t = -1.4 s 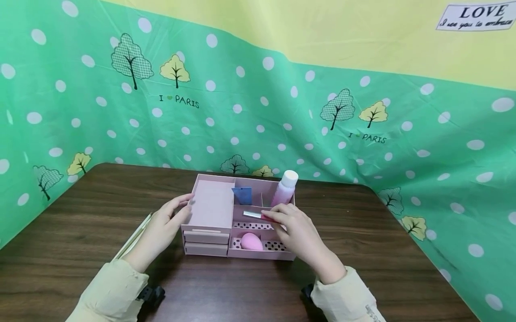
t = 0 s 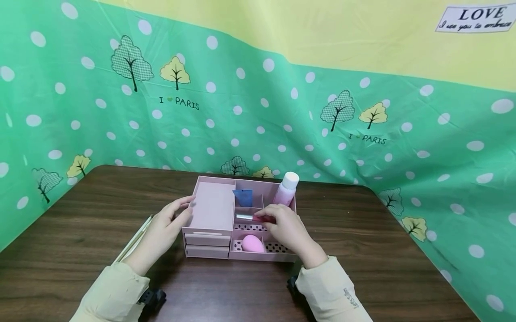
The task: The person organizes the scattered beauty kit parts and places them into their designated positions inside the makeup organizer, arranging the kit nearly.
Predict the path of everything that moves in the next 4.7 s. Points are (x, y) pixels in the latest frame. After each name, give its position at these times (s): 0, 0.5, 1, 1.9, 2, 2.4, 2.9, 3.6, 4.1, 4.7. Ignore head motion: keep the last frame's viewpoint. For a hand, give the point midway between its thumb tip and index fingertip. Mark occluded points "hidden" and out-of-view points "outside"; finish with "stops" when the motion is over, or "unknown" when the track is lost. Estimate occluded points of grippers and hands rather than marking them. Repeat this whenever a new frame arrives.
left hand: (199, 202) (199, 202) (199, 202) (199, 203) (199, 203) (199, 202) (176, 198) (147, 219) (142, 233) (142, 236)
right hand: (266, 222) (268, 223) (269, 223) (271, 223) (271, 222) (282, 214) (305, 204) (304, 209) stops

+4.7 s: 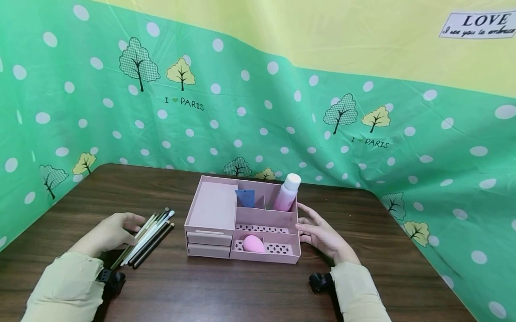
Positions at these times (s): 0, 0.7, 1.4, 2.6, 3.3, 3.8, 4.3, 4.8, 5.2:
pale mint makeup brush: (135, 241) (137, 236) (135, 228) (173, 200) (206, 191) (202, 198) (197, 203) (207, 205) (207, 205)
black makeup brush: (152, 244) (158, 247) (167, 252) stops
black makeup brush: (154, 247) (163, 251) (172, 259) stops
left hand: (145, 233) (147, 232) (146, 221) (183, 200) (214, 189) (211, 196) (209, 198) (203, 192) (188, 190)

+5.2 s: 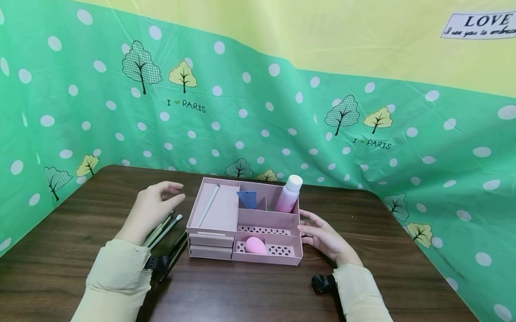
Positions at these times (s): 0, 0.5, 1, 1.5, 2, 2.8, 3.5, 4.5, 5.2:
left hand: (190, 192) (179, 200) (170, 204) (166, 213) (162, 223) (164, 225) (163, 224) (170, 220) (173, 223)

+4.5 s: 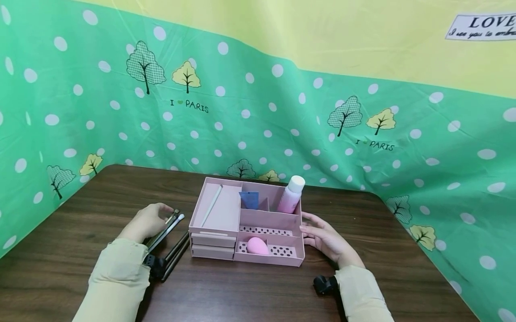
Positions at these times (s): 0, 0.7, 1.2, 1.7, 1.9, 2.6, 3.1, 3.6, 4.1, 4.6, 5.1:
cream makeup brush with brown bristles: (161, 231) (161, 231) (161, 231) (161, 231) (163, 231) (172, 207) (183, 189) (204, 188) (213, 196) (210, 199) (208, 203)
left hand: (172, 219) (175, 222) (171, 224) (173, 225) (174, 223) (184, 195) (194, 180) (212, 184) (221, 192) (217, 198) (214, 201)

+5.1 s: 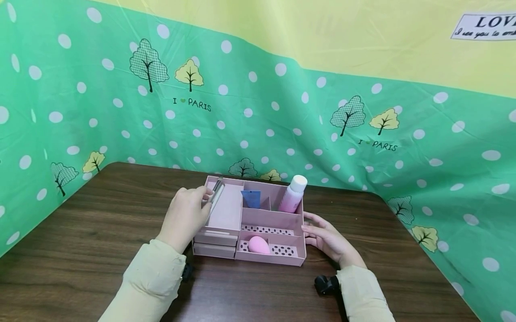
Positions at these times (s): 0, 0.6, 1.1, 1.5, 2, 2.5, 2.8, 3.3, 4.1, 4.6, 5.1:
left hand: (216, 199) (218, 202) (215, 195) (204, 191) (198, 194) (204, 203) (206, 204) (204, 196) (191, 196) (182, 209) (175, 222)

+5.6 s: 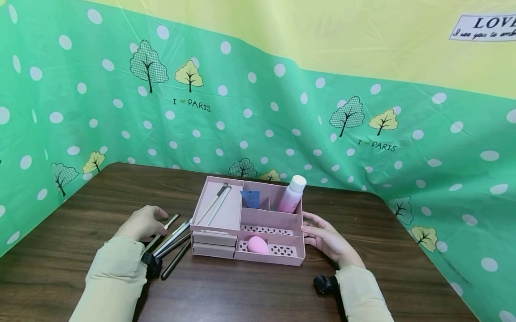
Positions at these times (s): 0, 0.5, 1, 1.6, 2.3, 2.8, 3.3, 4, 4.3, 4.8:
slim cream makeup brush with fine tip: (160, 233) (161, 227) (166, 218) (168, 201) (195, 192) (213, 198) (219, 201) (221, 204) (223, 203) (229, 205)
left hand: (172, 226) (172, 218) (176, 205) (178, 185) (205, 180) (224, 188) (230, 194) (231, 196) (233, 193) (237, 190)

